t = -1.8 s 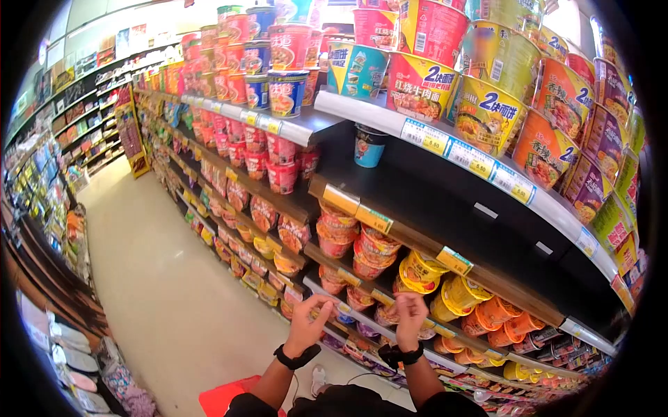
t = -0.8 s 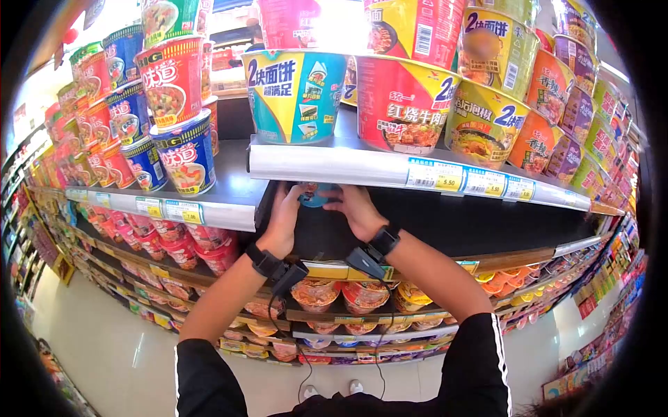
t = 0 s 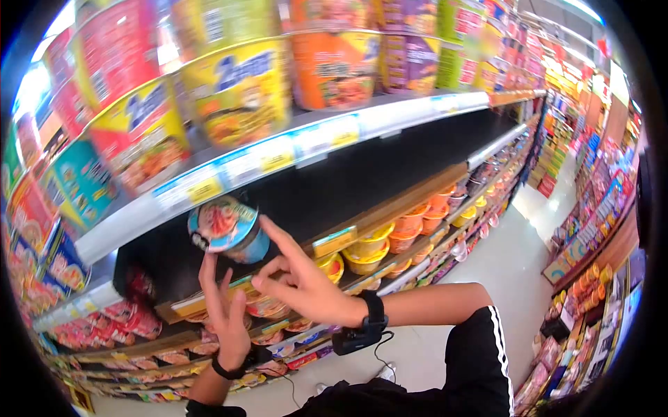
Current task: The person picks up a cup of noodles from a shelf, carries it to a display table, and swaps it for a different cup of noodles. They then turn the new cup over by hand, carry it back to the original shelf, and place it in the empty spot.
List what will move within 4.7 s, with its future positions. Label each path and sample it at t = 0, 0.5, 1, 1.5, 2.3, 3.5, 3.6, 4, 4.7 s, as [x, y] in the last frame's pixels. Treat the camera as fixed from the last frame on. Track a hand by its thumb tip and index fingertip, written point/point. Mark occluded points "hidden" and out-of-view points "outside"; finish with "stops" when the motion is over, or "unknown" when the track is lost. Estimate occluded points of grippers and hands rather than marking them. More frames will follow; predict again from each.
blue noodle cup with black rim: [230, 229] [438, 266] [511, 266] [542, 243] [559, 210] [570, 196] [570, 189] [573, 179] [577, 171]
left hand: [237, 289]/[209, 251] [419, 294]/[397, 268] [511, 290]/[506, 254] [538, 249]/[527, 226] [559, 201]/[551, 197] [565, 191]/[568, 197] [566, 185]/[569, 191] [568, 176]/[568, 179] [577, 167]/[574, 167]
right hand: [258, 284]/[264, 222] [468, 285]/[491, 264] [493, 324]/[533, 282] [524, 272]/[556, 252] [549, 220]/[567, 218] [572, 198]/[574, 198] [573, 191]/[575, 191] [573, 180]/[581, 181] [577, 174]/[581, 175]

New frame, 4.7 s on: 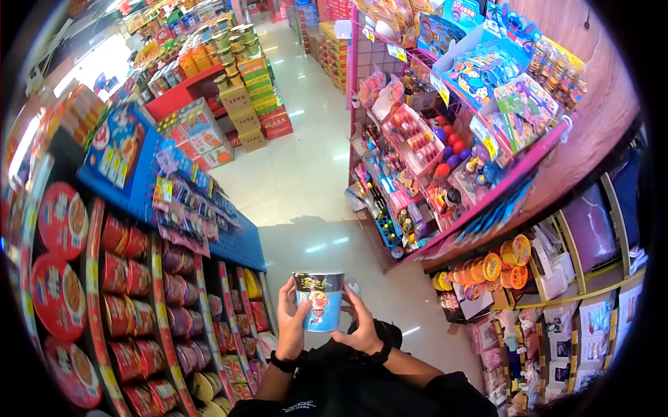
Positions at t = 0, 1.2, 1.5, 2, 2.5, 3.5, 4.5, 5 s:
blue noodle cup with black rim: [319, 301] [290, 112] [278, 93] [272, 60] [295, 48] [278, 23] [225, 27] [216, 30]
left hand: [309, 299]/[296, 277] [280, 99]/[271, 98] [270, 80]/[259, 79] [271, 52]/[258, 50] [292, 40]/[285, 42] [275, 19]/[269, 21] [235, 12]/[229, 19] [226, 15]/[221, 23]
right hand: [330, 330]/[345, 285] [285, 114]/[300, 90] [271, 94]/[287, 76] [270, 56]/[279, 42] [291, 44]/[302, 36] [278, 24]/[282, 19] [235, 20]/[228, 18] [226, 23]/[220, 21]

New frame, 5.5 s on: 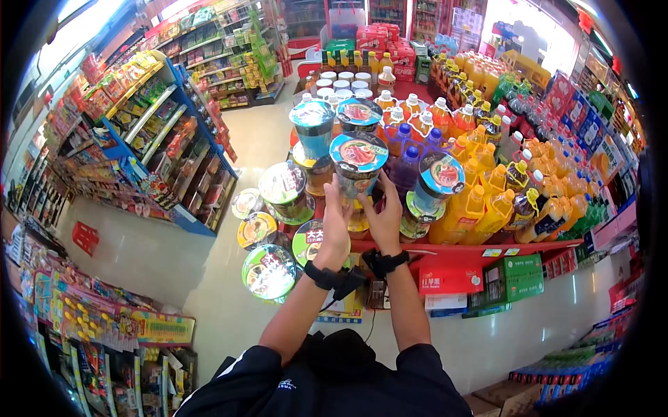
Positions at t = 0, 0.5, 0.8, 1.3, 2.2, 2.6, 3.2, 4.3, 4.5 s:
left hand: [324, 185]/[335, 174] [314, 200]/[331, 180] [301, 298]/[306, 302] [144, 286]/[140, 285] [170, 282]/[170, 284] [170, 268]/[174, 268] [191, 198]/[198, 203] [282, 205]/[291, 203] [281, 209]/[290, 206]
right hand: [361, 195]/[382, 170] [404, 215]/[415, 203] [391, 292]/[394, 286] [170, 324]/[171, 310] [242, 259]/[236, 260] [255, 237]/[253, 238] [266, 230]/[266, 229] [265, 216]/[276, 226] [269, 217]/[277, 222]

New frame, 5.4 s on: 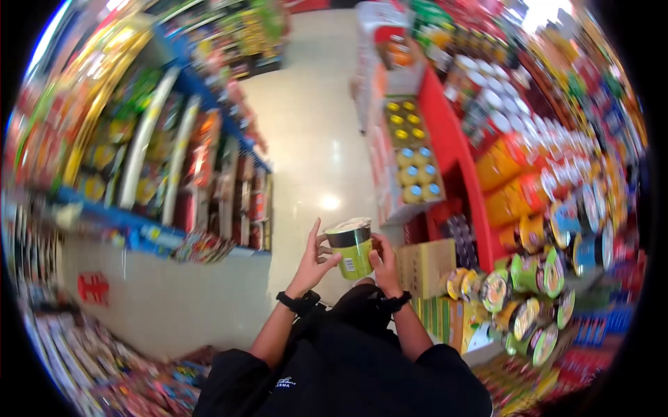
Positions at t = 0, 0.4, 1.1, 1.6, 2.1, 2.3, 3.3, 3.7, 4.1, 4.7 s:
green noodle cup with black rim: [351, 248] [189, 344] [152, 378] [106, 315] [95, 295] [92, 284] [72, 314] [69, 313] [59, 291] [56, 279]
left hand: [340, 255]/[326, 226] [206, 343]/[194, 329] [169, 383]/[169, 363] [126, 321]/[113, 318] [116, 302]/[102, 303] [111, 293]/[100, 291] [86, 315]/[80, 318] [80, 315]/[76, 319] [69, 298]/[64, 297] [64, 287]/[60, 282]
right hand: [366, 252]/[370, 233] [223, 350]/[198, 315] [176, 378]/[148, 354] [134, 322]/[119, 290] [116, 303]/[109, 277] [113, 292]/[104, 267] [83, 310]/[76, 298] [80, 308]/[73, 298] [70, 291]/[64, 280] [65, 281]/[60, 268]

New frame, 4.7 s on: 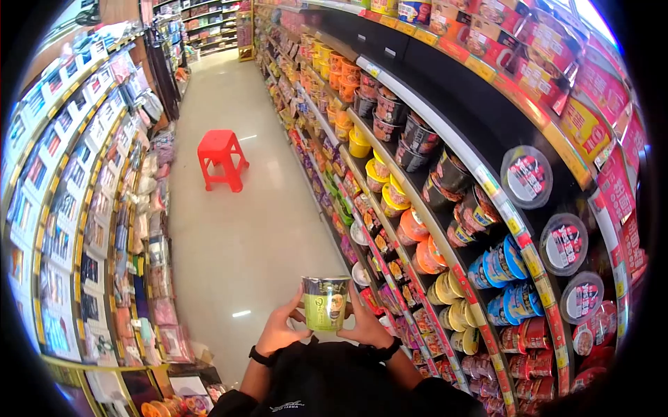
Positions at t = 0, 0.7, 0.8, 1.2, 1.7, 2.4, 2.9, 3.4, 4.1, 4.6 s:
green noodle cup with black rim: [326, 302] [276, 218] [276, 206] [288, 147] [313, 115] [305, 71] [296, 63] [311, 37] [334, 23] [335, 25]
left hand: [310, 332]/[301, 286] [258, 239]/[263, 203] [257, 226]/[263, 191] [270, 164]/[277, 136] [295, 126]/[306, 105] [290, 77]/[300, 61] [284, 70]/[290, 55] [296, 43]/[301, 32] [329, 32]/[331, 19] [328, 32]/[332, 21]
right hand: [338, 333]/[353, 280] [281, 244]/[303, 206] [280, 231]/[302, 194] [291, 167]/[310, 137] [312, 127]/[334, 111] [301, 83]/[322, 69] [295, 72]/[309, 60] [301, 51]/[316, 44] [329, 33]/[338, 23] [329, 35]/[338, 24]

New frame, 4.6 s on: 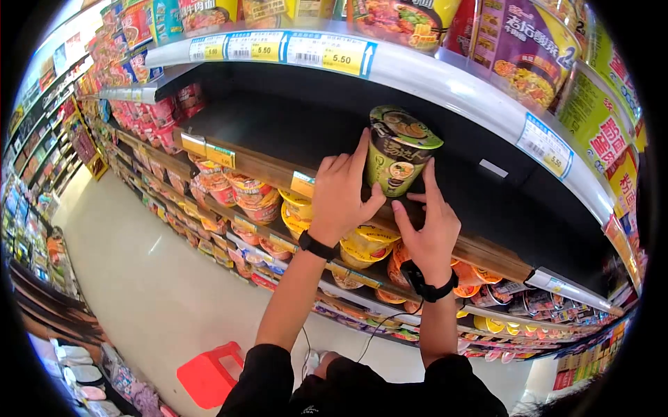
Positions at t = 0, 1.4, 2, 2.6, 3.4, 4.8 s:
green noodle cup with black rim: [400, 152] [244, 106] [249, 106] [247, 107] [247, 105] [242, 108]
left hand: [376, 186]/[366, 131] [254, 130]/[224, 107] [254, 129]/[229, 109] [250, 129]/[223, 106] [249, 131]/[225, 108] [235, 128]/[218, 109]
right hand: [397, 204]/[432, 160] [257, 173]/[259, 125] [256, 175]/[261, 148] [257, 174]/[259, 148] [257, 175]/[261, 150] [365, 349]/[362, 341]

